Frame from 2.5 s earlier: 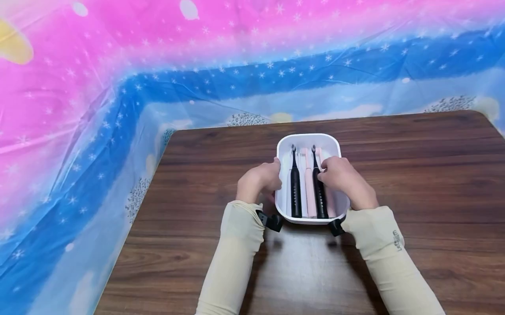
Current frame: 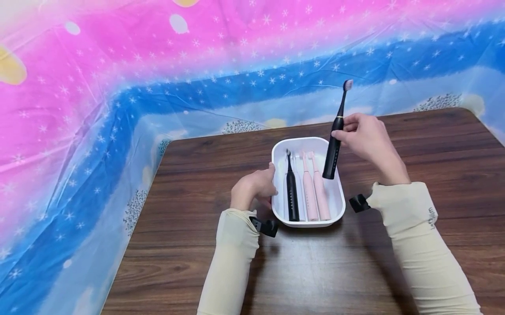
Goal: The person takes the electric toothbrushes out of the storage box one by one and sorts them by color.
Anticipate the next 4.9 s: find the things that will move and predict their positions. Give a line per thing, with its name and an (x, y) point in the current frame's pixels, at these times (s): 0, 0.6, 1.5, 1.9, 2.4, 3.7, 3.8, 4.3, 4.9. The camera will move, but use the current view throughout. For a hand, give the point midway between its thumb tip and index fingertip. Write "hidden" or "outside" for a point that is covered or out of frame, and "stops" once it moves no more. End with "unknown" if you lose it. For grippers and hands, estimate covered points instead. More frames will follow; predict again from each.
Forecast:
black electric toothbrush with metallic ring: (335, 138) (362, 124) (360, 130) stops
right hand: (327, 131) (354, 118) (352, 126) (348, 128) (348, 129) (358, 130) (357, 131) (341, 143) (324, 151)

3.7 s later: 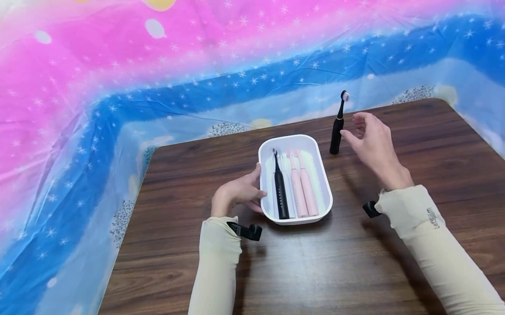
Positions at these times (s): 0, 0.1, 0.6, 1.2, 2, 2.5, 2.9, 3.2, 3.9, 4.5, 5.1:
right hand: (339, 126) (338, 127) (323, 139) (307, 148) (292, 160) (284, 167) (279, 172) (277, 176) (275, 179) (271, 180) (268, 182)

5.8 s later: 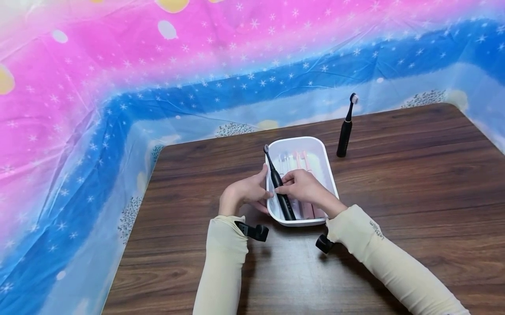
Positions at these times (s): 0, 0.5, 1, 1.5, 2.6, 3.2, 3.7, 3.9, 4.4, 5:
black electric toothbrush: (279, 186) (282, 182) (286, 176) (290, 173) (300, 162) (312, 155) (322, 147) (325, 144) (334, 140) (343, 138)
right hand: (272, 186) (275, 178) (279, 175) (283, 172) (293, 163) (305, 156) (314, 149) (317, 146) (325, 142) (333, 141)

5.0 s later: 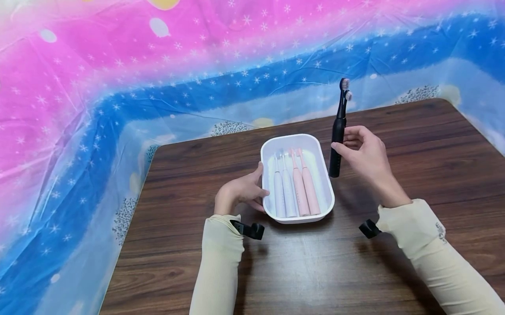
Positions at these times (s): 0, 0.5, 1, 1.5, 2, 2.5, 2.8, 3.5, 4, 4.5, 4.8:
black electric toothbrush: (338, 135) (348, 134) (356, 132) (361, 130) (363, 129) (362, 126) (362, 124) (360, 123) (358, 125) stops
right hand: (328, 138) (337, 137) (345, 135) (351, 133) (353, 133) (352, 130) (353, 128) (351, 127) stops

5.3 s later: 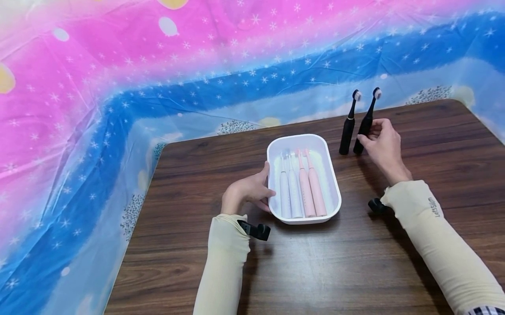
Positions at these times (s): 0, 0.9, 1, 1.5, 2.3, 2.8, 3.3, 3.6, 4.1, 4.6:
right hand: (355, 130) (366, 133) (367, 133) (365, 136) (347, 140) (335, 143) (325, 146) (318, 148) (309, 154) (303, 159)

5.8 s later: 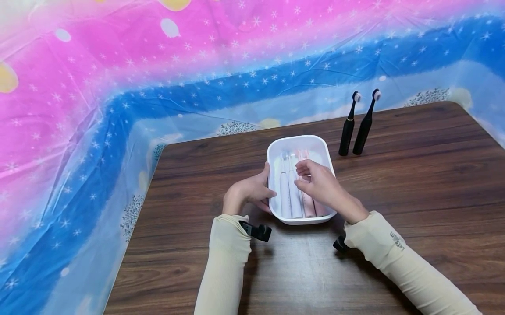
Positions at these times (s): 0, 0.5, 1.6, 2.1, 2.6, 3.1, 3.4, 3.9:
right hand: (289, 173) (284, 181) (277, 185) (275, 185) (275, 181) (275, 183) (274, 184) (276, 176)

